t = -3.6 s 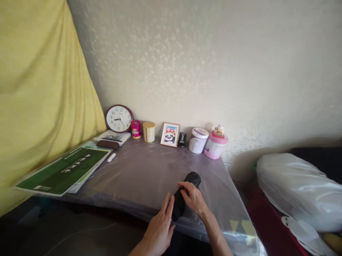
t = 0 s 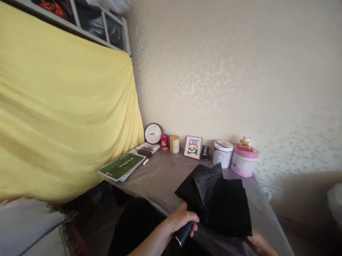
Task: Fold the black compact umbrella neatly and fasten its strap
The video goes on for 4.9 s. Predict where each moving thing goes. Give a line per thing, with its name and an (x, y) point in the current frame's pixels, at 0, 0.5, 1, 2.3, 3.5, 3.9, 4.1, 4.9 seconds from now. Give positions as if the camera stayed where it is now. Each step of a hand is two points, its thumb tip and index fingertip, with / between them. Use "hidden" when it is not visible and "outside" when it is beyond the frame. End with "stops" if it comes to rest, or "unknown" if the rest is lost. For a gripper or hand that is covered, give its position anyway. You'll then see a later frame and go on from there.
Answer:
black compact umbrella: (213, 201) (208, 201) (213, 208) (212, 210) (214, 213) (216, 214) (218, 215) (216, 213)
left hand: (197, 219)/(195, 210) (195, 215)/(198, 200) (192, 219)/(198, 202) (194, 220)/(201, 212) (197, 219)/(209, 209) (197, 223)/(208, 208) (197, 225)/(208, 206) (199, 234)/(206, 206)

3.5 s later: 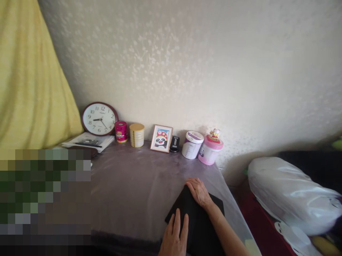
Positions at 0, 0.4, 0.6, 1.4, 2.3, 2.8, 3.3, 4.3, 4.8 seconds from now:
left hand: (174, 231)/(186, 215) (174, 236)/(186, 213) (174, 239)/(185, 212) (176, 249)/(183, 212) (177, 242)/(180, 213) (181, 236)/(179, 223) (185, 239)/(186, 215) (172, 235)/(182, 212) (172, 241)/(182, 212)
right hand: (188, 183)/(183, 186) (208, 184)/(206, 182) (221, 199)/(222, 196) (215, 207)/(212, 208) (187, 187)/(186, 187) (182, 189)/(179, 189) (180, 205)/(173, 203) (185, 195)/(179, 193) (204, 184)/(201, 181)

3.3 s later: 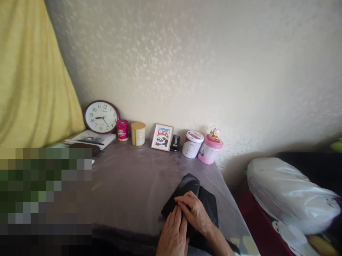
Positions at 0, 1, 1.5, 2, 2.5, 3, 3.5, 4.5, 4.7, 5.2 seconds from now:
black compact umbrella: (190, 208) (189, 212) (191, 213) (192, 215) (193, 216) (193, 214) (192, 214) (188, 211) stops
left hand: (184, 235)/(186, 212) (172, 231)/(182, 209) (172, 236)/(182, 209) (173, 245)/(182, 210) (171, 242)/(182, 209) (172, 244)/(182, 210) (175, 247)/(181, 209) (183, 229)/(184, 218) (188, 237)/(189, 211) (181, 235)/(185, 209)
right hand: (180, 202)/(174, 199) (185, 192)/(179, 190) (204, 183)/(201, 179) (208, 205)/(207, 196) (223, 217)/(221, 213) (213, 204)/(210, 207) (202, 187)/(196, 187) (181, 184)/(181, 181) (179, 189)/(176, 186) (184, 195)/(179, 191)

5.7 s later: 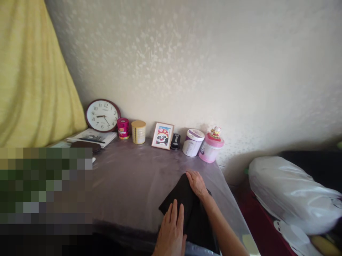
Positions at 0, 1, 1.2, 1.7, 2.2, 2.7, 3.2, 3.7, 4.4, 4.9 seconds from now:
left hand: (182, 235)/(183, 206) (172, 243)/(181, 206) (170, 241)/(180, 206) (169, 238)/(178, 203) (169, 236)/(178, 202) (170, 233)/(176, 201) (170, 235)/(177, 202) (171, 241)/(179, 204) (172, 240)/(177, 208) (181, 225)/(183, 208)
right hand: (188, 174)/(184, 172) (216, 198)/(213, 196) (204, 200)/(201, 192) (201, 197)/(198, 190) (203, 230)/(199, 227) (215, 200)/(212, 206) (210, 192)/(208, 200) (205, 184)/(204, 193) (186, 175)/(185, 175) (180, 180)/(179, 183)

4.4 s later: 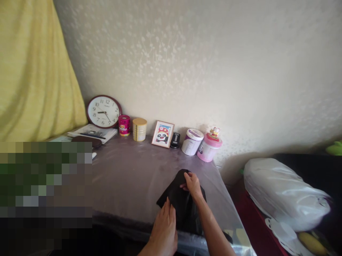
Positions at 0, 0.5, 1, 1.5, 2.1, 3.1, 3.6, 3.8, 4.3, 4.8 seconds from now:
black compact umbrella: (183, 202) (185, 201) (183, 202) (183, 200) (181, 197) (205, 198) (192, 197) (190, 199) (193, 203) (192, 203)
left hand: (170, 232)/(175, 202) (179, 217)/(181, 202) (173, 223)/(179, 200) (172, 226)/(177, 199) (163, 216)/(173, 193) (180, 208)/(181, 192) (175, 213)/(178, 194) (172, 221)/(176, 193) (172, 230)/(172, 196) (172, 231)/(173, 197)
right hand: (184, 172)/(184, 172) (179, 177)/(178, 179) (180, 186)/(174, 184) (188, 175)/(184, 172) (193, 189)/(188, 181) unknown

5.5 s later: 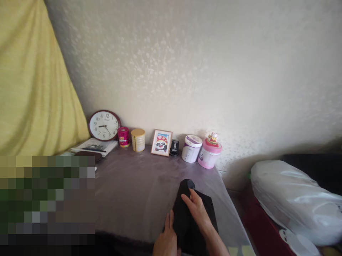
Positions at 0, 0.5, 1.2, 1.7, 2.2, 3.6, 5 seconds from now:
left hand: (172, 253)/(173, 212) (171, 249)/(173, 229) (168, 233)/(180, 217) (167, 239)/(180, 215) (170, 252)/(178, 215) (170, 247)/(175, 218) (173, 238)/(179, 217)
right hand: (182, 194)/(181, 192) (177, 195)/(175, 195) (181, 195)/(176, 194) (200, 184)/(198, 182) (211, 210)/(210, 210) (180, 194)/(181, 189) (177, 211)/(171, 210)

